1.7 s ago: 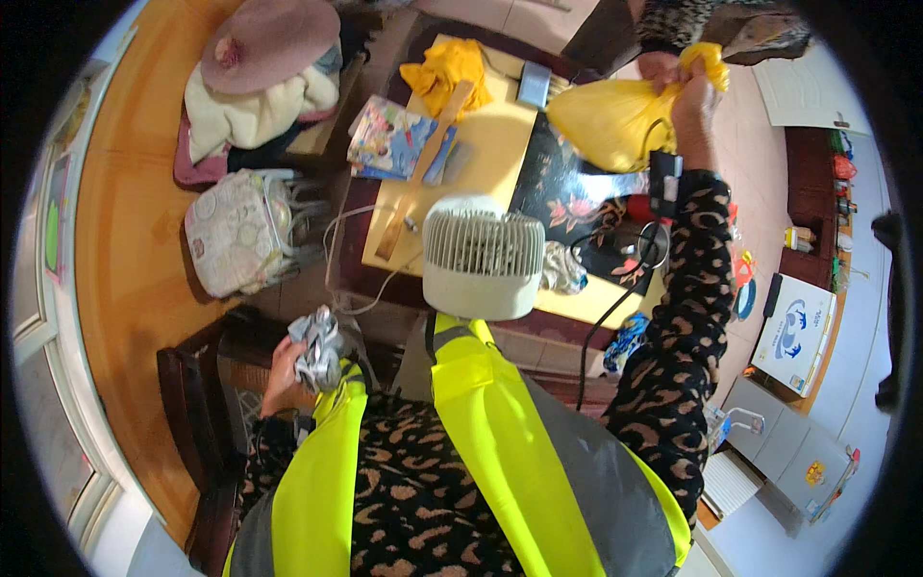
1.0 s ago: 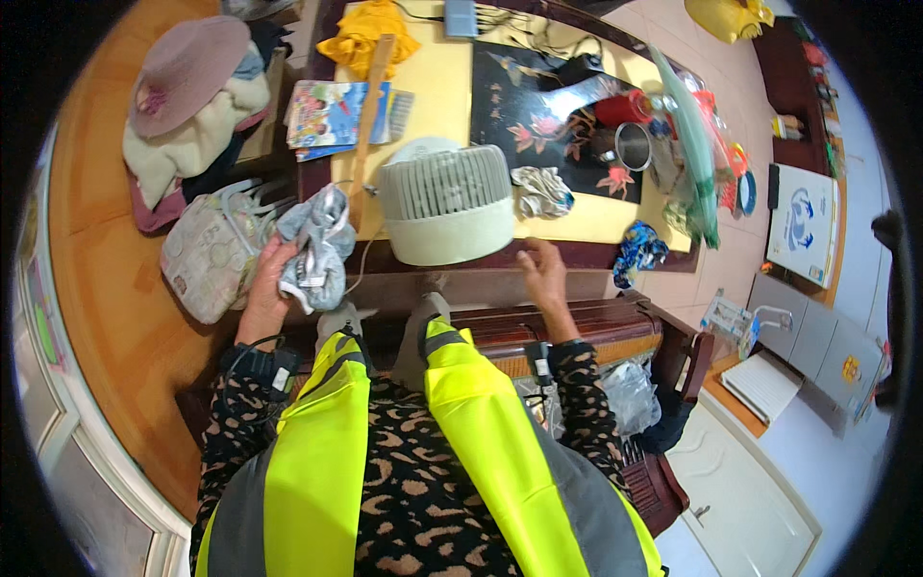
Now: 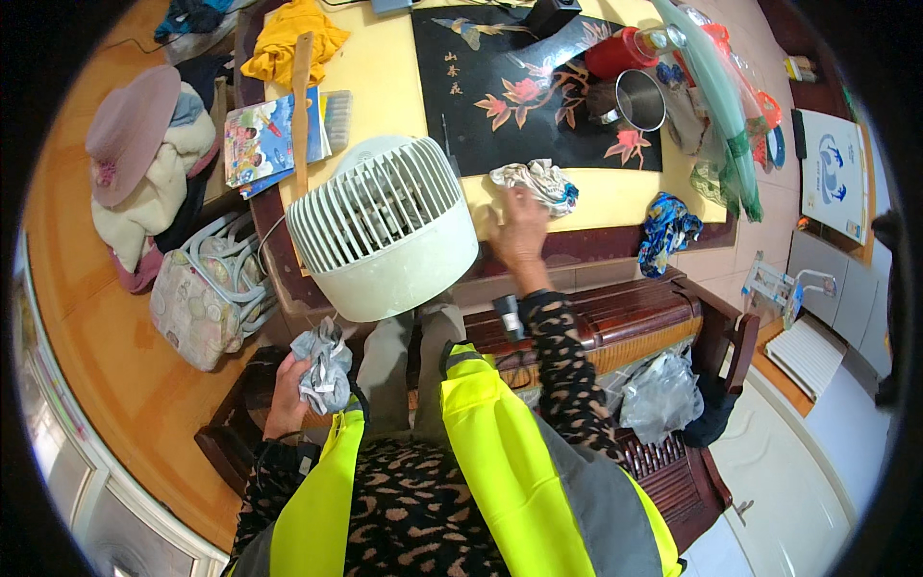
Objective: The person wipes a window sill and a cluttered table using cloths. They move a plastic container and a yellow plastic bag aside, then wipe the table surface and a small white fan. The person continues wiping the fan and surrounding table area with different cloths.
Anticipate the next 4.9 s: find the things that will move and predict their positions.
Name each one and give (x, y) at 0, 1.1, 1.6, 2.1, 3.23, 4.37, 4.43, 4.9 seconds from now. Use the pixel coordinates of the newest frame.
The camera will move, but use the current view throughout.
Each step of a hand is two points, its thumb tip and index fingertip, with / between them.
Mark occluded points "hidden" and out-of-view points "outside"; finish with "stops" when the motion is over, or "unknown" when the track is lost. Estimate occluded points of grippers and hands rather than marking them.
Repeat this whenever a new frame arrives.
grey cloth: (323, 366) (339, 370) (331, 360) (319, 368) (294, 418) (225, 379) (224, 369) (263, 304)
clear plastic ruler: (456, 173) (457, 188) (470, 126) outside (66, 369) hidden hidden hidden
left hand: (313, 368)/(315, 346) (326, 357)/(336, 339) (317, 354)/(325, 339) (304, 390)/(300, 380) (265, 435)/(262, 427) (201, 396)/(204, 379) (199, 383)/(202, 366) (223, 317)/(227, 287)
right hand: (490, 212)/(501, 189) (459, 233)/(471, 227) (471, 230)/(479, 224) (514, 55)/(534, 53) (49, 356)/(48, 363) (268, 366)/(281, 357) (286, 356)/(300, 348) (469, 319)/(480, 307)

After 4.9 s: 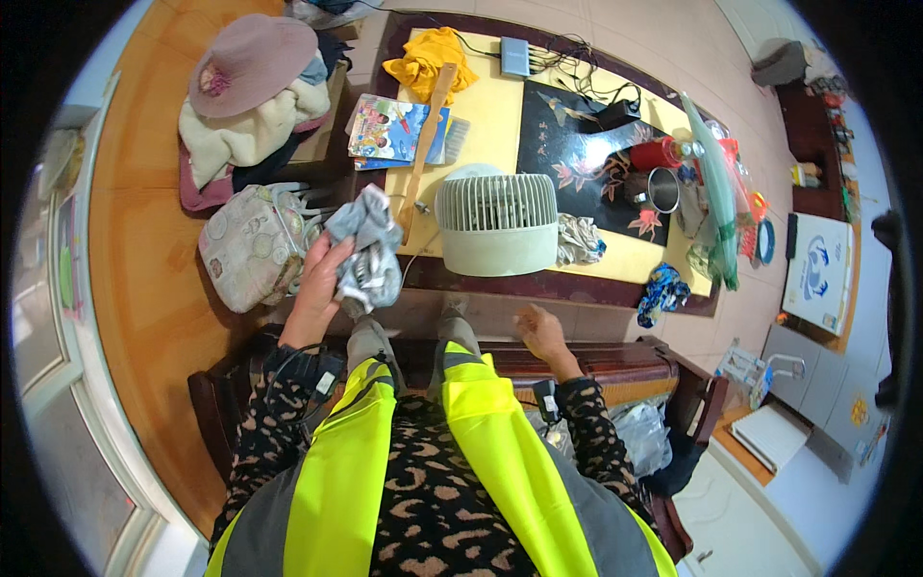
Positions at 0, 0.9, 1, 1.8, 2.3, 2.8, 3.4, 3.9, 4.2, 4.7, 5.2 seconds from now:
grey cloth: (366, 251) (403, 320) (442, 338) (510, 325) (511, 328) (520, 304) (565, 266) (613, 249) stops
white cloth with blue patch: (578, 239) (574, 234) (570, 231) (546, 213) (545, 132) (581, 154) (624, 252) (636, 255) (635, 257) (613, 291) (589, 211)
left hand: (350, 239)/(354, 220) (392, 306)/(395, 300) (432, 330)/(434, 323) (500, 324)/(502, 319) (480, 319)/(486, 318) (506, 311)/(503, 305) (550, 269)/(549, 261) (583, 265)/(589, 235) (574, 282)/(584, 268) (491, 302)/(493, 292) (504, 254)/(480, 221)
right hand: (515, 318)/(522, 314) (564, 260)/(573, 238) (559, 255)/(564, 230) (537, 240)/(539, 215) (529, 146)/(537, 126) (570, 171)/(580, 151) (612, 266)/(623, 251) (615, 267)/(626, 254) (620, 265)/(630, 251) (605, 303)/(618, 294) (580, 232)/(589, 212)

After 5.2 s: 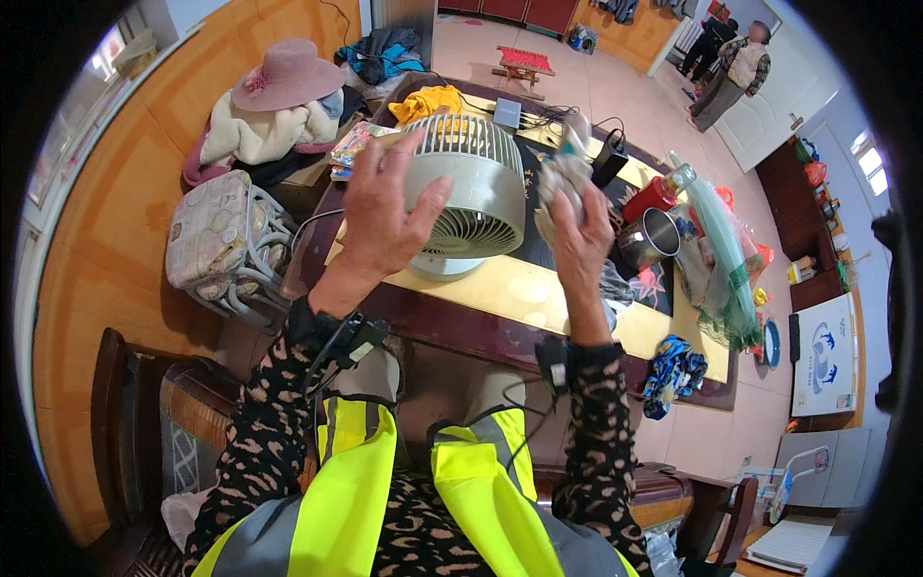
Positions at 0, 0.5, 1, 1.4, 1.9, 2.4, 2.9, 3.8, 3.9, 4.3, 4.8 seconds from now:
white cloth with blue patch: (565, 180) (523, 240) (500, 175) (459, 145) (451, 105) (435, 164) (396, 266) (429, 136) (433, 119) (396, 165) (450, 278)
small white fan: (461, 188) (460, 187) (456, 193) (450, 195) (431, 194) (464, 192) (450, 193) stops
left hand: (444, 183)/(418, 131) (457, 184)/(431, 138) (443, 194)/(411, 126) (429, 189)/(405, 119) (347, 183)/(316, 136) (453, 176)/(427, 154) (379, 229)/(384, 230) (416, 131)/(416, 116) (424, 111)/(428, 105) (383, 184)/(387, 161) (415, 253)/(438, 236)
right hand: (555, 194)/(565, 172) (532, 236)/(526, 223) (490, 219)/(508, 192) (455, 200)/(469, 169) (438, 144)/(458, 110) (489, 149)/(497, 131) (489, 168)/(500, 133) stops

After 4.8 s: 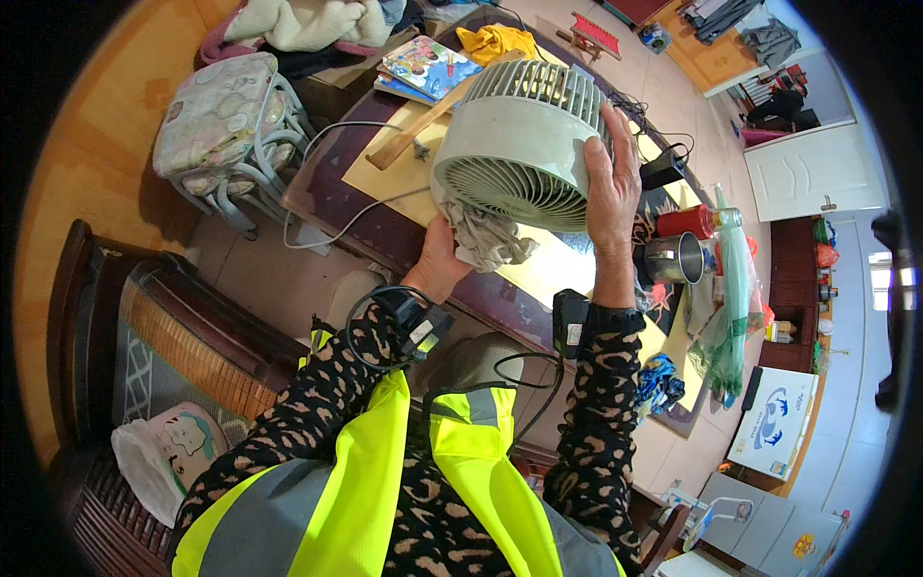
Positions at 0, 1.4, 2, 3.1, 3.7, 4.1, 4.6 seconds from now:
white cloth with blue patch: (485, 235) (599, 180) (490, 230) (538, 189) (509, 233) (538, 175) (542, 199)
small white fan: (522, 147) (555, 152) (565, 167) (569, 160) (555, 158) (554, 149) (561, 160)
left hand: (454, 196)/(484, 186) (582, 117)/(575, 69) (560, 109)/(560, 73) (549, 100)/(549, 56) (526, 105)/(532, 52) (521, 111)/(510, 41) (522, 119)/(541, 68)
right hand: (588, 142)/(606, 109) (613, 180)/(613, 154) (523, 223)/(504, 197) (507, 150)/(510, 134) (509, 235)/(514, 211) (499, 136)/(493, 126) (512, 185)/(520, 167)

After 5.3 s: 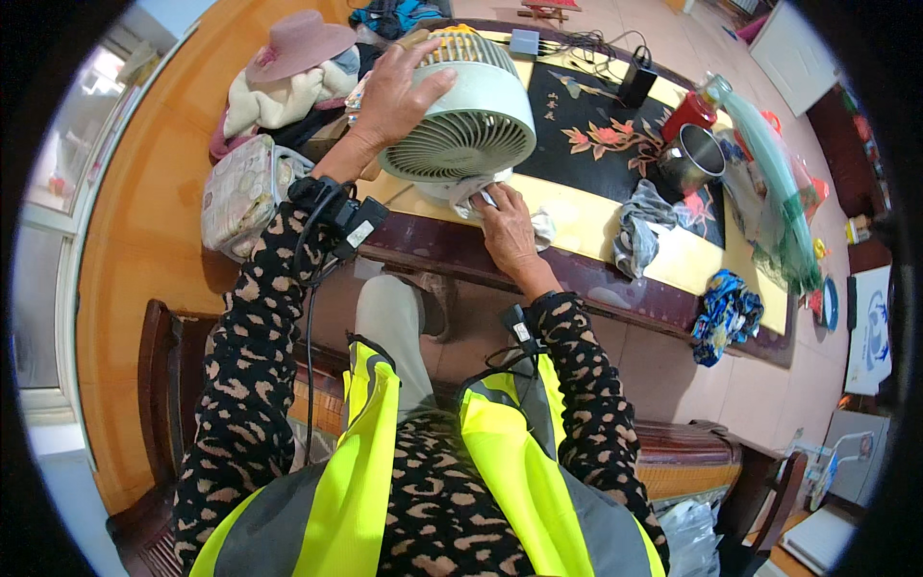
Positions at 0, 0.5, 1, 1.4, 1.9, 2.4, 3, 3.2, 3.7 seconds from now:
white cloth with blue patch: (498, 206) (487, 207) (466, 206) (547, 176) (532, 199) (462, 240) (384, 257) (360, 212) (441, 184)
small white fan: (457, 113) (456, 105) (466, 106) (469, 109) (470, 108) (454, 108) (408, 110) (401, 116) (466, 106)
left hand: (449, 79)/(439, 40) (454, 84)/(439, 42) (438, 84)/(434, 47) (429, 81)/(425, 47) (444, 82)/(435, 47) (436, 66)/(417, 28) (349, 240)/(374, 220) (334, 200)/(349, 180) (428, 164)/(432, 154)
right hand: (488, 218)/(473, 196) (460, 213)/(448, 195) (407, 199)/(401, 181) (545, 175)/(545, 164) (485, 174)/(498, 148) (447, 239)/(448, 218) (373, 221)/(363, 187) (396, 91)/(412, 35) (421, 77)/(450, 37)

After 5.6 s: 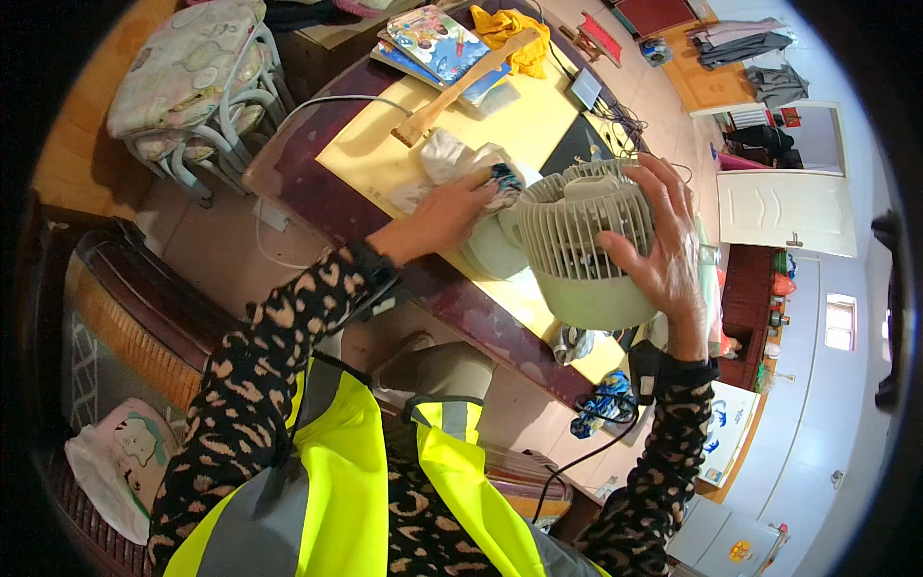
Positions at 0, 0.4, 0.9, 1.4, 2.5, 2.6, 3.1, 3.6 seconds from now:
white cloth with blue patch: (464, 169) (505, 153) (458, 208) (473, 162) (480, 267) (470, 277) (513, 281) (535, 293)
small white fan: (584, 242) (584, 244) (577, 245) (589, 235) (600, 211) (604, 212) (604, 212) (577, 203)
left hand: (481, 213)/(499, 191) (529, 182)/(535, 177) (467, 270)/(486, 233) (494, 173)/(506, 165) (479, 281)/(487, 264) (481, 272)/(483, 254) (454, 175)/(457, 165) (499, 154)/(522, 131)
right hand: (604, 235)/(632, 169) (607, 231)/(636, 169) (602, 226)/(632, 168) (617, 210)/(645, 158) (587, 254)/(617, 225) (536, 319)/(557, 299) (552, 282)/(563, 271) (524, 246)/(540, 237)

